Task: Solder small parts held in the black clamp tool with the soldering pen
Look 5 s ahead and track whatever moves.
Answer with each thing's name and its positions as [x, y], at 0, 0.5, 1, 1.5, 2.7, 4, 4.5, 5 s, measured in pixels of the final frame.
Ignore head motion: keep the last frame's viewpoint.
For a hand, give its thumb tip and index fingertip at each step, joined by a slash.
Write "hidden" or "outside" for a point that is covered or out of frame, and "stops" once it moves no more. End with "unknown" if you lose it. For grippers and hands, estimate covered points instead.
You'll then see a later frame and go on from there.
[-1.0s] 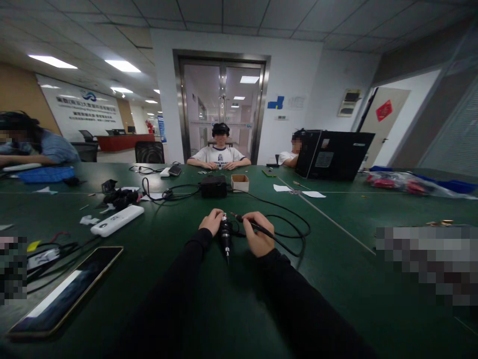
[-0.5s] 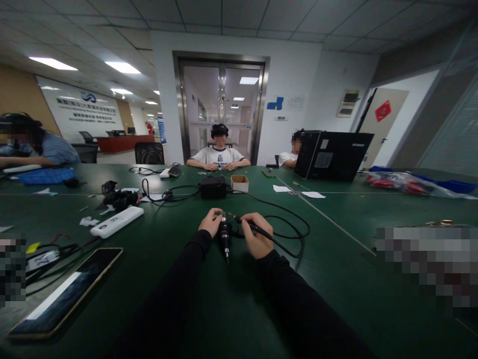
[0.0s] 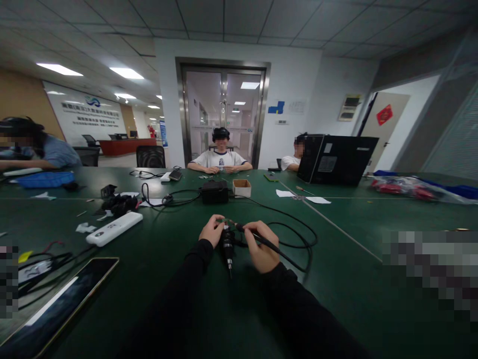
left hand: [223, 224]/[223, 220] [223, 225]/[223, 220] [221, 225]/[223, 219] [222, 225]/[223, 220] [222, 225]/[223, 219] [219, 234]/[207, 247] [209, 292]/[190, 321] [179, 315]/[176, 307]

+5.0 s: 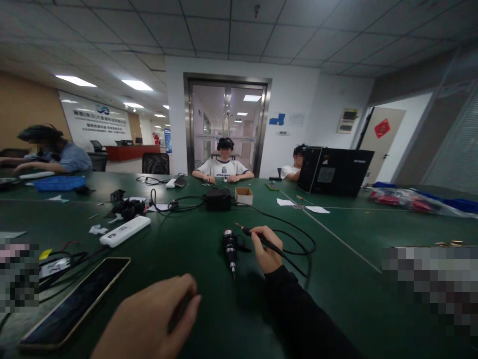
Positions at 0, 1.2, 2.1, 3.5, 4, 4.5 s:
black cylindrical clamp tool: [230, 250] [155, 228] [156, 230] [232, 247] stops
left hand: [190, 307]/[186, 302] [158, 234]/[152, 221] [156, 242]/[149, 242] [225, 223]/[224, 228] [227, 226]/[227, 225] [226, 226]/[227, 221]

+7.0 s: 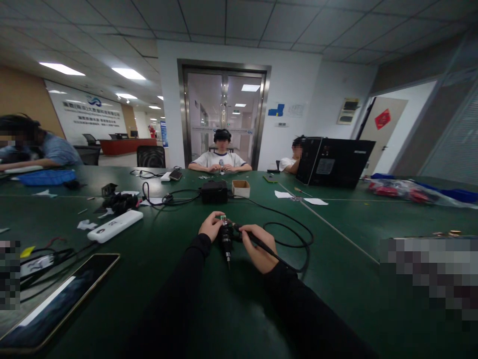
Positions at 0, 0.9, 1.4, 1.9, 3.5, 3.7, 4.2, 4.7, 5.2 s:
black corded soldering pen: [250, 236] [250, 237] [250, 237] [254, 233] [257, 232] stops
black cylindrical clamp tool: [226, 239] [226, 240] [226, 239] [226, 240] [162, 222] [149, 221] [146, 222] [143, 224] [198, 230]
left hand: [222, 222]/[224, 216] [222, 222]/[224, 216] [222, 222]/[224, 216] [221, 221]/[223, 218] [166, 226]/[159, 214] [151, 226]/[143, 215] unknown
right hand: [246, 232]/[239, 233] [245, 233]/[239, 234] [246, 232]/[240, 233] [249, 230]/[244, 231] [254, 227]/[249, 228] stops

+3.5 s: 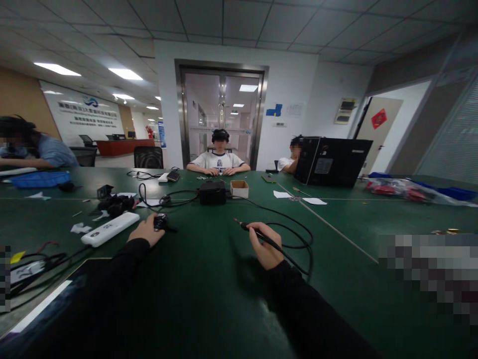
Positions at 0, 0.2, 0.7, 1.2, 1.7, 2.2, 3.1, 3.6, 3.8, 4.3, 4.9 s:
black cylindrical clamp tool: [158, 223] [145, 223] [142, 224] [138, 226] [196, 231] [220, 245] [224, 249] stops
left hand: [163, 228]/[156, 216] [147, 228]/[139, 216] unknown
right hand: [252, 228]/[247, 228] [252, 228]/[247, 229] [253, 228]/[247, 229] [253, 227]/[248, 228] [253, 226]/[248, 227] [253, 226]/[248, 227] [253, 226]/[247, 227] [249, 229]/[244, 229] [248, 229]/[243, 230] [249, 231]/[243, 231] [245, 235]/[239, 236]

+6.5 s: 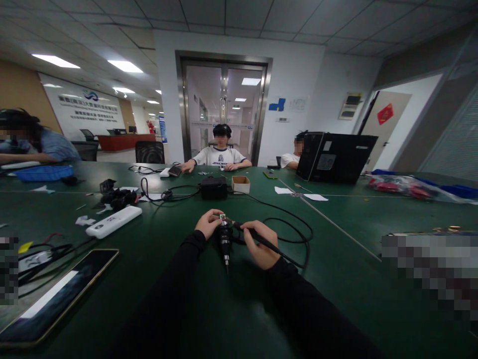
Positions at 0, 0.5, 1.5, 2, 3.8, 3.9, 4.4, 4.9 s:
black corded soldering pen: [251, 231] [250, 231] [251, 232] [251, 233] [260, 228] stops
black cylindrical clamp tool: [225, 240] [225, 241] [225, 240] [225, 241] hidden [142, 219] [136, 220] [147, 220]
right hand: [247, 230]/[242, 231] [248, 229]/[242, 232] [247, 230]/[242, 232] [247, 230]/[242, 232] [257, 222]/[253, 224] stops

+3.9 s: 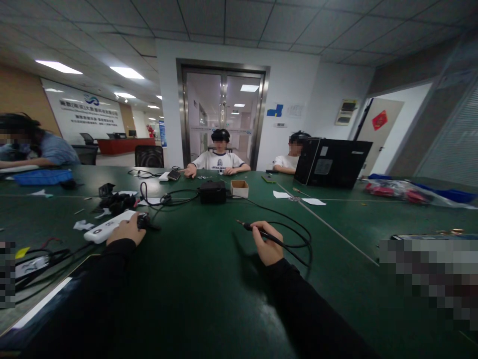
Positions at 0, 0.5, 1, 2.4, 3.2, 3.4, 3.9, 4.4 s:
black cylindrical clamp tool: [141, 223] [135, 224] [146, 224] hidden [230, 248] stops
left hand: [145, 228]/[137, 215] [135, 234]/[127, 235] [149, 236]/[143, 236] unknown
right hand: [255, 226]/[251, 228] [255, 226]/[251, 229] [255, 227]/[251, 229] [256, 224]/[252, 226] [255, 226]/[251, 227] [255, 226]/[250, 227] [254, 228]/[249, 230] [248, 233]/[243, 235]

